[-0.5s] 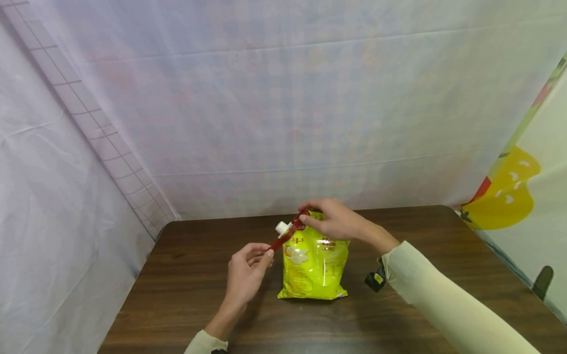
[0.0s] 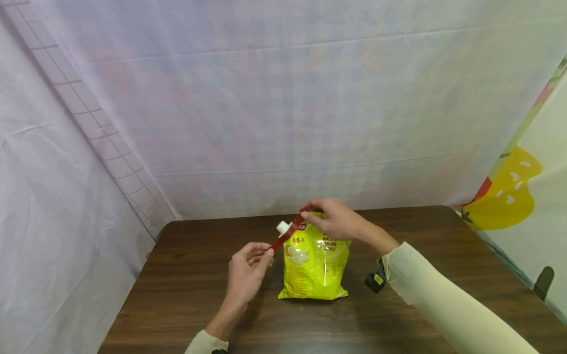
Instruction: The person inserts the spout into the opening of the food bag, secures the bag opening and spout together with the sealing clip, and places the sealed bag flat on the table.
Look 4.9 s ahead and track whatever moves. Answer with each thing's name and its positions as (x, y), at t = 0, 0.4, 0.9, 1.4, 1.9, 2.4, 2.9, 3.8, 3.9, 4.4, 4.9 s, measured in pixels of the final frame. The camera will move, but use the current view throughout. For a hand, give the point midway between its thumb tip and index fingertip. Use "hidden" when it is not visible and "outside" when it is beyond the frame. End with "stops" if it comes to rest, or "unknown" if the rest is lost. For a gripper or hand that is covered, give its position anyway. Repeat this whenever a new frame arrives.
right hand: (308, 213) (307, 214) (308, 215) (310, 215) (311, 215) (308, 213) (308, 211) (310, 211) (310, 211) (321, 214) (333, 219)

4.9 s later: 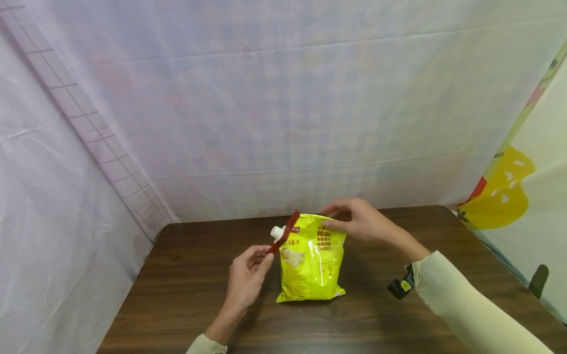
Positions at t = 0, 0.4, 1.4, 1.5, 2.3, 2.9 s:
yellow food bag: (311, 259) (311, 259) (312, 259) (313, 259) (315, 267) (317, 280)
red sealing clip: (285, 233) (286, 233) (284, 234) (284, 234) (286, 238) (285, 254)
white capped spout: (277, 233) (277, 232) (277, 231) (277, 231) (280, 235) (282, 249)
left hand: (282, 250) (282, 250) (292, 257) (293, 258) (296, 259) (296, 268)
right hand: (330, 219) (341, 231) (346, 257) (345, 257) (348, 258) (347, 266)

